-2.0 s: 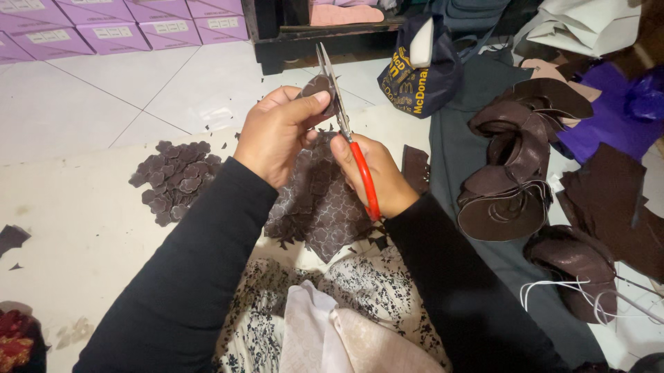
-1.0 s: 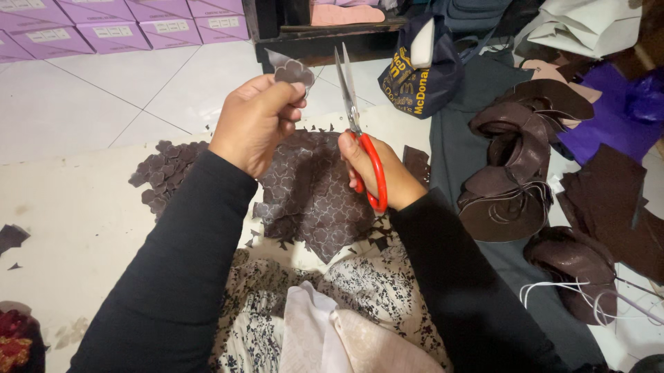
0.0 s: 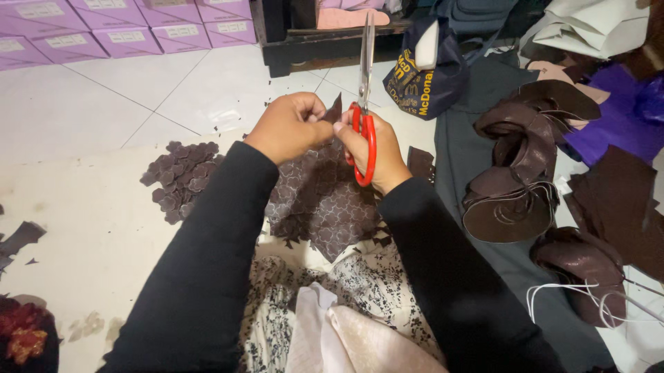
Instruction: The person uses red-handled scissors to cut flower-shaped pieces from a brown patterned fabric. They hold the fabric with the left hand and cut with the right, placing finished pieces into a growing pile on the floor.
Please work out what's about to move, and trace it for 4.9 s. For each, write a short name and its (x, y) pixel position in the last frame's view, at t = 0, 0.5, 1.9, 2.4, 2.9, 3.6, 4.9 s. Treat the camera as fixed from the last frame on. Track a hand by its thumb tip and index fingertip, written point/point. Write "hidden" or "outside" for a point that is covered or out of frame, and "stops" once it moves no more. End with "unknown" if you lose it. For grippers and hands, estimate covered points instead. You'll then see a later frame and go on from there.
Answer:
red-handled scissors: (363, 107) (377, 93) (313, 137) (311, 138) (313, 138) (316, 137) (320, 136)
small brown fabric flower piece: (332, 112) (338, 89) (278, 91) (278, 89) (282, 89) stops
left hand: (344, 122)/(330, 121) (348, 76)/(351, 83) (284, 81)/(282, 91) (281, 79)/(282, 95) (284, 82)/(287, 97) stops
right hand: (332, 123)/(335, 123) (336, 83)/(336, 89) (291, 146)/(308, 162) (293, 146)/(299, 162) (294, 144)/(301, 163) (304, 137)/(309, 165) (311, 138)/(320, 166)

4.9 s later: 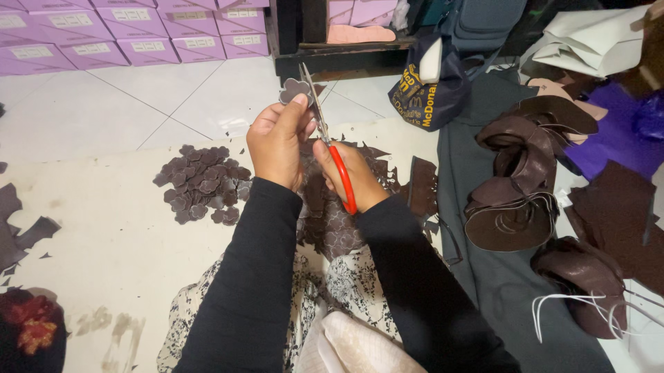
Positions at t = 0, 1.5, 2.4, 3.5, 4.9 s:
small brown fabric flower piece: (297, 92) (293, 97) (304, 102) (303, 102) (299, 111)
right hand: (320, 142)/(326, 169) (318, 149)/(334, 175) (325, 143)/(333, 170) (317, 137)/(312, 163) (326, 140)/(331, 166)

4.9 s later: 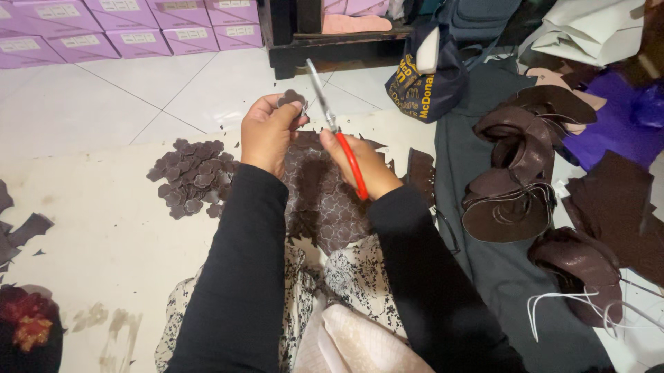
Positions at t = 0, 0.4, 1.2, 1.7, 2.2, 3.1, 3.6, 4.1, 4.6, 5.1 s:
red-handled scissors: (335, 128) (327, 135) (327, 136) (326, 135) (346, 120) (367, 111) (385, 112) (370, 115) (369, 122) (409, 111)
brown flower-patterned fabric strip: hidden hidden hidden hidden hidden hidden (312, 216) (320, 220) (323, 166) (374, 87)
left hand: (301, 89)/(297, 85) (299, 86)/(291, 81) (306, 86)/(296, 81) (305, 84)/(295, 81) (301, 85)/(291, 78) (280, 124)/(259, 115) (320, 202)/(298, 178) (318, 201)/(310, 193) (310, 132)/(312, 134) (356, 116)/(363, 97)
right hand: (322, 132)/(327, 158) (317, 139)/(328, 168) (311, 142)/(325, 165) (317, 137)/(329, 168) (333, 113)/(336, 149) (359, 106)/(350, 143) (378, 109)/(368, 145) (360, 115)/(358, 152) (353, 117)/(348, 146) (369, 112)/(373, 108)

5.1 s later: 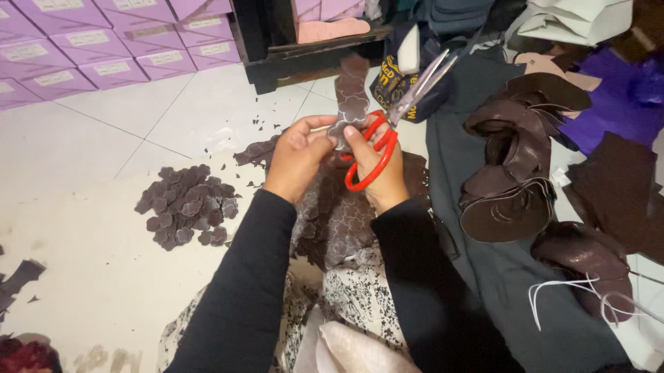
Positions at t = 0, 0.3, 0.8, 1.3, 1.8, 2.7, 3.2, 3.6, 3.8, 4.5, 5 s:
red-handled scissors: (391, 122) (350, 128) (360, 125) (342, 136) (324, 158) (331, 152) (332, 151) (333, 150) (332, 150) (331, 153) (328, 156)
brown flower-patterned fabric strip: (352, 102) (297, 113) (270, 114) (259, 105) (252, 99) (270, 90) (268, 91) (267, 90) (265, 91) (263, 91) (257, 90)
left hand: (335, 134)/(342, 114) (310, 130)/(317, 142) (306, 136)/(299, 142) (295, 117)/(297, 109) (290, 107)/(287, 108) (307, 122)/(302, 105) (309, 121)/(305, 105) (305, 118)/(300, 104) (303, 119)/(297, 104) (299, 119)/(294, 106) (294, 117)/(288, 111)
right hand: (349, 127)/(354, 122) (317, 152)/(325, 141) (322, 148)/(327, 138) (315, 159)/(320, 158) (303, 180)/(311, 183) (318, 167)/(325, 178) (319, 163)/(322, 176) (324, 159)/(328, 180) (324, 159)/(329, 182) (322, 161)/(332, 185) (320, 166)/(332, 185)

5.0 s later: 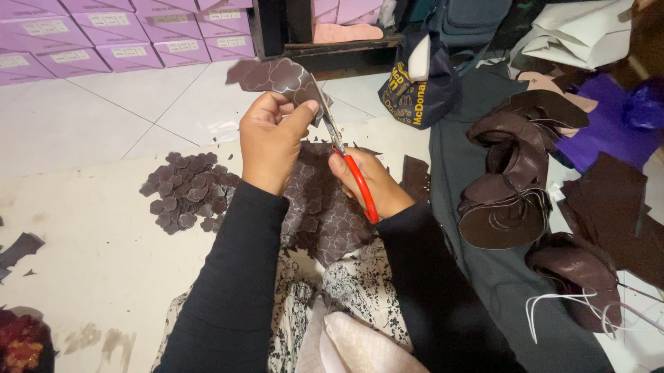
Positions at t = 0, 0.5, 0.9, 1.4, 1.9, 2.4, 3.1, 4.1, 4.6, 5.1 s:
brown flower-patterned fabric strip: (278, 78) (285, 90) (275, 101) (272, 113) (269, 112) (262, 93) (259, 93) (304, 88) (314, 81) (313, 79)
left hand: (311, 107)/(305, 101) (319, 107)/(310, 108) (319, 110)/(317, 117) (321, 109)/(321, 115) (318, 108)/(316, 113) (307, 108)/(305, 107) (303, 105)/(302, 103) (302, 108)/(298, 85) (307, 113)/(306, 84) (309, 113)/(307, 82)
right hand: (332, 157)/(341, 178) (340, 154)/(337, 173) (339, 152)/(338, 175) (331, 147)/(331, 172) (329, 148)/(317, 163) (331, 151)/(333, 177) (331, 147)/(335, 177) (329, 162)/(330, 183) (331, 157)/(332, 179) (332, 155)/(331, 177)

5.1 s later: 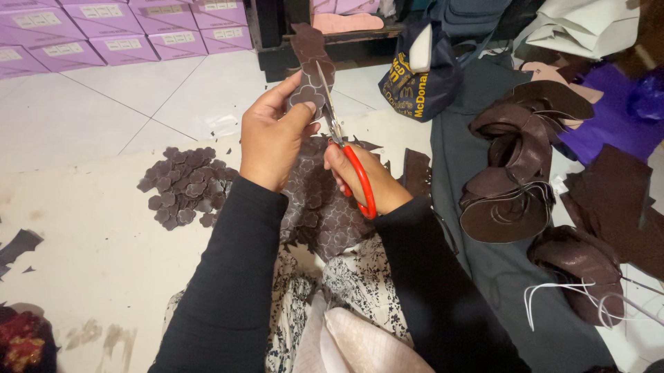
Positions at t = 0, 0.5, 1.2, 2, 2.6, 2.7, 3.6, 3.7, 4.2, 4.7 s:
red-handled scissors: (339, 140) (339, 138) (340, 141) (340, 145) (344, 144) (343, 144) (336, 154) (336, 155) (338, 153) (339, 148)
brown flower-patterned fabric strip: (312, 70) (311, 68) (319, 78) (311, 89) (320, 91) (316, 94) (312, 107) (313, 107) (312, 105) (324, 102)
left hand: (309, 106)/(306, 74) (307, 103)/(303, 73) (312, 101)/(317, 99) (304, 103)/(310, 99) (312, 105)/(319, 98) (310, 107)/(316, 101) (300, 119)/(309, 118) (300, 119)/(309, 119) (298, 118)/(306, 118) (309, 113)/(312, 110)
right hand: (332, 149)/(331, 172) (333, 143)/(337, 173) (332, 149)/(339, 171) (335, 150)/(346, 175) (338, 152)/(346, 173) (337, 154)/(347, 175) (328, 169)/(341, 183) (326, 168)/(340, 180) (330, 163)/(343, 183) (333, 158)/(336, 176)

